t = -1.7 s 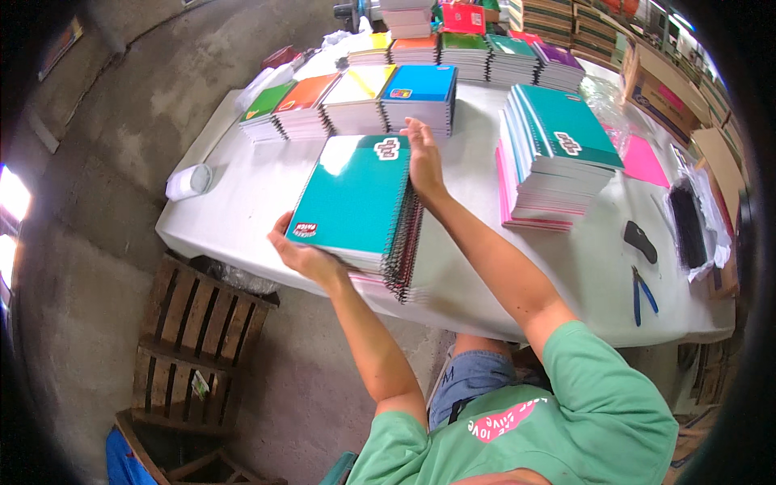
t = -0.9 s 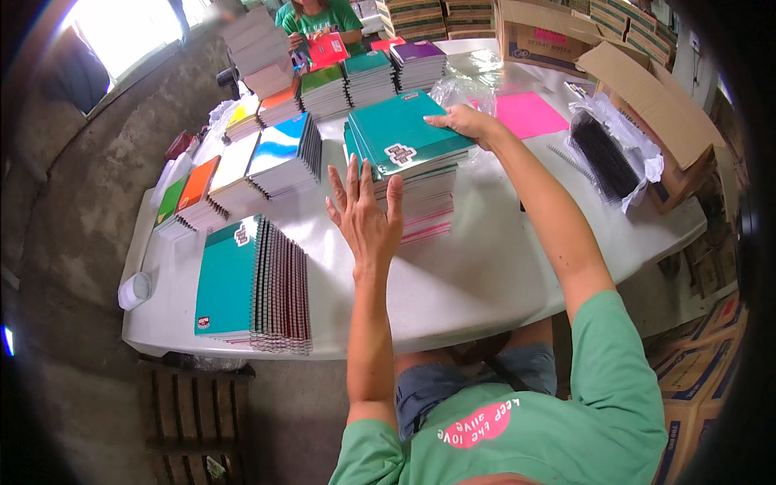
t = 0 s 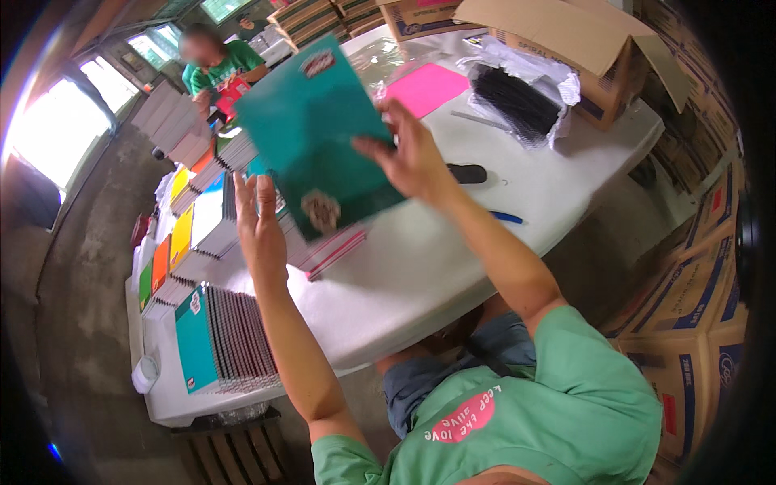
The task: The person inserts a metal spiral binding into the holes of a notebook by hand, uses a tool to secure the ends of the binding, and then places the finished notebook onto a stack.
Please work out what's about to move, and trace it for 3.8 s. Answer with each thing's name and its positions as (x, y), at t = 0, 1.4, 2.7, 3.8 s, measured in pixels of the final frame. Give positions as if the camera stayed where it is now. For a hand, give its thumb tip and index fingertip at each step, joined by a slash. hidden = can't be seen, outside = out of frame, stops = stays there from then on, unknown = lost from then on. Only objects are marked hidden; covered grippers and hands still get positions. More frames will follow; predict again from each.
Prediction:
teal notebook: (318, 139) (352, 308) (361, 311) (364, 316)
black rubber pad: (467, 173) (467, 173) (467, 173) (410, 257)
black spiral coil: (480, 120) (480, 120) (441, 256) (453, 273)
left hand: (264, 185)/(250, 178) (387, 283)/(373, 268) (390, 291)/(354, 292) (402, 298)/(361, 307)
right hand: (352, 147)/(364, 120) (506, 86)/(504, 67) (421, 274)/(405, 258) (417, 265)/(405, 267)

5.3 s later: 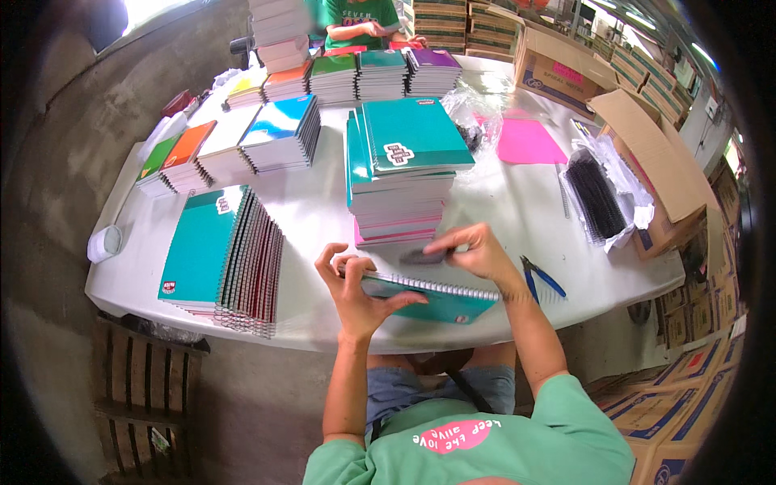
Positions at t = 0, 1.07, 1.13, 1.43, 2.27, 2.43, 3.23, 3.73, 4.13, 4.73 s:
teal notebook: (427, 301) (432, 305) (431, 306) (423, 311) (423, 266) (432, 257) (415, 285) (298, 270) (207, 251) (213, 243)
black rubber pad: (427, 256) (385, 266) (389, 273) (455, 227) (548, 227) stops
blue-handled cutting pliers: (537, 276) (537, 276) (537, 276) (537, 276) (473, 317) (446, 315) (506, 296) (520, 292) stops
black spiral coil: (451, 290) (442, 298) (443, 300) (437, 307) (424, 252) (431, 251) (407, 254) (242, 246) (161, 253) (166, 245)
left hand: (424, 300)/(371, 274) (410, 304)/(348, 269) (413, 310)/(350, 269) (381, 277)/(364, 274) (408, 290)/(391, 277) (408, 291)/(400, 279) (346, 294)/(292, 278) (198, 336)/(154, 321) (152, 286)/(151, 277) (154, 290)/(172, 268)
right hand: (450, 281)/(436, 265) (404, 264)/(381, 252) (400, 284)/(378, 274) (482, 234)/(471, 218) (465, 332)/(461, 303) (445, 337)/(438, 306) (503, 311)/(502, 288) (388, 211)/(396, 158) (224, 196)/(235, 176) (242, 177)/(246, 177)

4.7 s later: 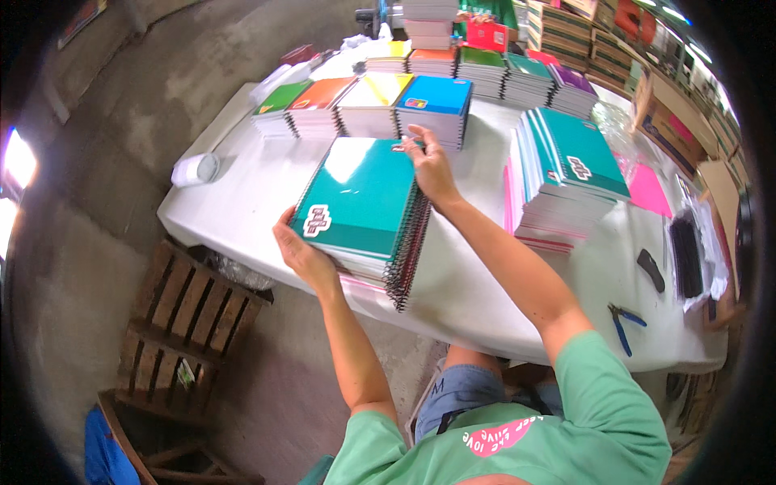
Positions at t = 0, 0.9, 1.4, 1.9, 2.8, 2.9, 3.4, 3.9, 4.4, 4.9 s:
teal notebook: (580, 152) (580, 152) (602, 134) (562, 284) (526, 309) (526, 304) (530, 298) (534, 297) stops
black spiral coil: (312, 181) (408, 173) hidden hidden hidden hidden hidden hidden hidden hidden
black spiral coil: (663, 242) (663, 242) (663, 242) (663, 242) (623, 241) (623, 238) (637, 251) (619, 302) (623, 310) (620, 326)
right hand: (406, 136)/(403, 138) (604, 147)/(609, 156) (625, 138)/(630, 136) (626, 316)/(636, 294) (642, 250)/(649, 228) (628, 237)/(636, 221) (646, 257)/(644, 232) (622, 305)/(621, 290) (620, 304)/(619, 293) (629, 281)/(618, 261)

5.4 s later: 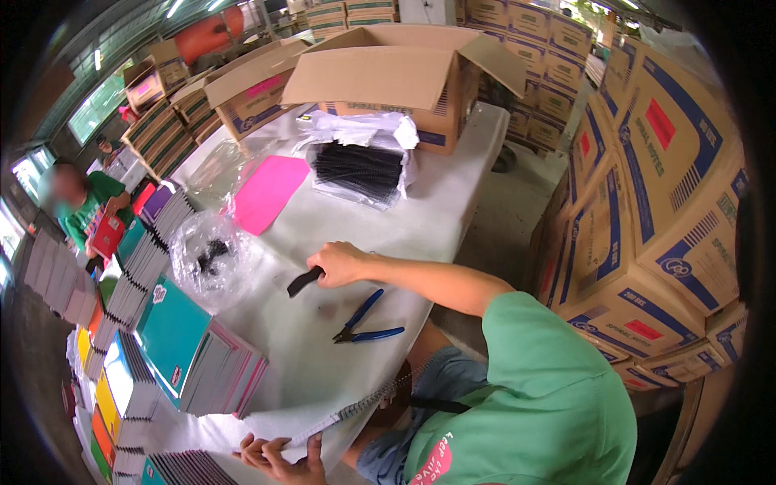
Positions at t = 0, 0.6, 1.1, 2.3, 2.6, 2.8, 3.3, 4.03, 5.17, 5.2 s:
teal notebook: (291, 445) (318, 424) (319, 420) (323, 411) (320, 406) (322, 403) (309, 418) (267, 409) (266, 455) (268, 464)
black rubber pad: (306, 280) (319, 370) (306, 378) (303, 397) (254, 383) (248, 401) (323, 264) stops
blue-handled cutting pliers: (364, 325) (364, 325) (364, 325) (364, 325) (364, 325) (364, 325) (364, 325) (322, 445) (361, 307) (361, 307)
black spiral coil: (364, 403) (357, 404) (355, 391) (311, 410) (295, 415) (294, 415) (276, 424) (254, 419) (238, 463) (237, 471)
left hand: (310, 433)/(278, 440) (340, 413)/(304, 430) (338, 406)/(293, 418) (314, 414)/(251, 440) (306, 418)/(244, 438) (302, 417)/(248, 437) (249, 449)/(250, 448) (288, 444)/(265, 450) outside outside
right hand: (319, 279)/(312, 273) (342, 349)/(322, 353) (338, 372)/(332, 377) (289, 386)/(268, 397) (276, 393)/(255, 397) (267, 398)/(246, 411) (342, 284)/(317, 269) (351, 455)/(313, 456) (291, 392)/(263, 348) (279, 398)/(252, 358)

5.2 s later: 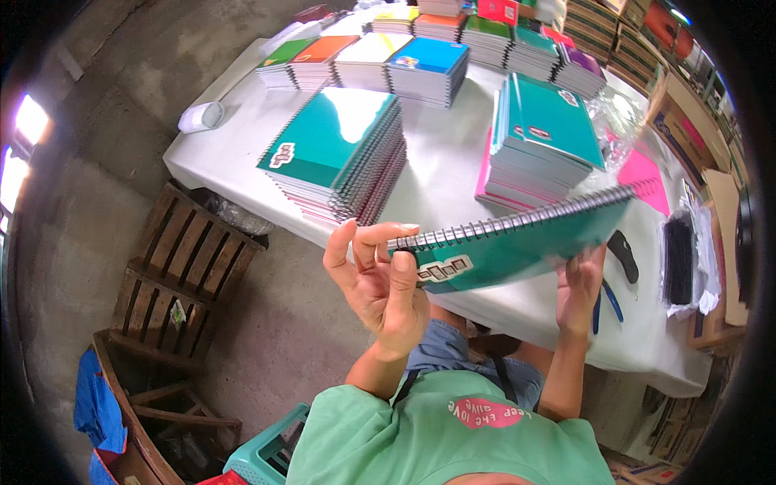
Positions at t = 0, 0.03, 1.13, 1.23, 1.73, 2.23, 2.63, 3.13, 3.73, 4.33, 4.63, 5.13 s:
teal notebook: (515, 245) (511, 248) (351, 134) (357, 137) (347, 134) (335, 126) stops
teal notebook: (555, 119) (555, 119) (555, 119) (555, 119) (555, 119) (555, 119) (565, 122) (568, 259) (512, 267) (513, 257) (517, 262) (526, 266)
black spiral coil: (521, 219) (519, 220) (390, 155) (401, 151) (390, 151) (374, 135) (374, 135) hidden hidden hidden hidden hidden
small bunch of black spiral coils: hidden hidden hidden hidden hidden hidden hidden hidden (686, 261) (658, 260) (661, 254) (661, 254)
left hand: (394, 259)/(335, 217) (381, 258)/(322, 218) (257, 160)/(268, 145) (254, 158)/(273, 142) (256, 151)/(285, 139) (180, 322)/(191, 284) (279, 473)/(324, 449) (569, 269)/(577, 252) (520, 273)/(515, 265) (527, 278)/(529, 262) (537, 286)/(541, 253) (572, 297)/(548, 255)
right hand: (575, 259)/(592, 223) (572, 250)/(587, 214) (405, 47)/(400, 53) (436, 59)/(417, 69) (408, 58)/(387, 81) (589, 98)/(607, 95) (592, 150)/(593, 155) (584, 285)/(585, 263) (670, 259)/(682, 253) (672, 246)/(673, 240) (652, 253)/(656, 225) (595, 297)/(592, 283)

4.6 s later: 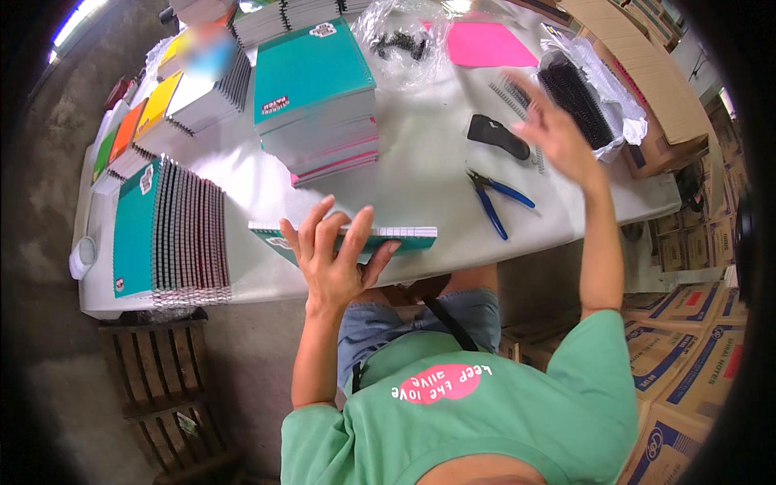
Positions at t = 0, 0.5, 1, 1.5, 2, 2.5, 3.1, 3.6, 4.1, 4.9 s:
black spiral coil: hidden (461, 220) (462, 224) (460, 219) (456, 224) (463, 232) (470, 227) (483, 219) (496, 211) (498, 226)
left hand: (395, 242)/(370, 211) (443, 231)/(374, 212) (438, 241)/(388, 225) (439, 243)/(389, 232) (436, 241)/(394, 240) (428, 233)/(388, 218) (418, 235)/(373, 221) (419, 229)/(373, 221) (421, 233)/(402, 207) (414, 222)/(399, 218)
right hand: (528, 122)/(515, 87) (468, 219)/(452, 208) (477, 224)/(438, 217) (483, 223)/(441, 217) (465, 224)/(436, 222) (448, 244)/(445, 222) (459, 230)/(442, 218) (434, 236)/(438, 208) (437, 232)/(438, 209) (445, 229)/(445, 217)

